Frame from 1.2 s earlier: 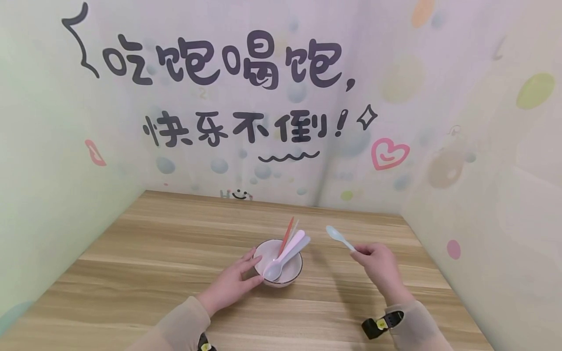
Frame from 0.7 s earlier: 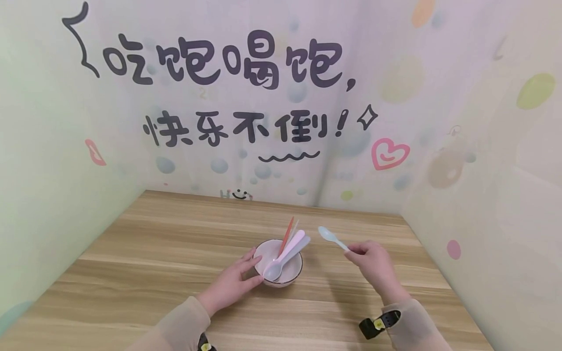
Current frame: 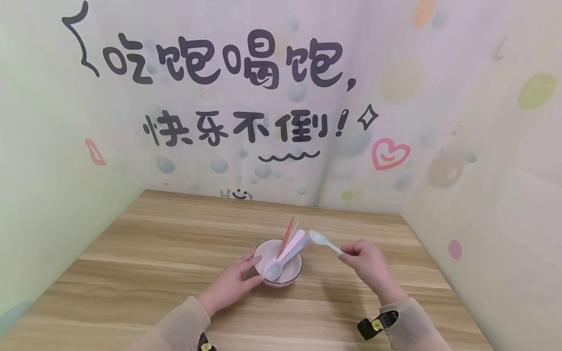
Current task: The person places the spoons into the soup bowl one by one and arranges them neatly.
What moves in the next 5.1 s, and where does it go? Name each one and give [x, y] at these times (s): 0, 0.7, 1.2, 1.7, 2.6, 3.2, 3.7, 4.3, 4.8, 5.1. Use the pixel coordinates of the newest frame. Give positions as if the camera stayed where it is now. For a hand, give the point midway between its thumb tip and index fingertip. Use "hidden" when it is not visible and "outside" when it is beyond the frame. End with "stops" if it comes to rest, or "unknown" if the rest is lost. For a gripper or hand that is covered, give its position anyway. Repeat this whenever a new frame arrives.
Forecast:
light blue plastic spoon: [326, 243] [320, 247] [317, 249] [313, 251] [304, 256] [300, 261] [294, 264] [288, 266] stops
right hand: [337, 254] [332, 257] [330, 258] [325, 258] [317, 261] [314, 265] [308, 267] [301, 267] stops

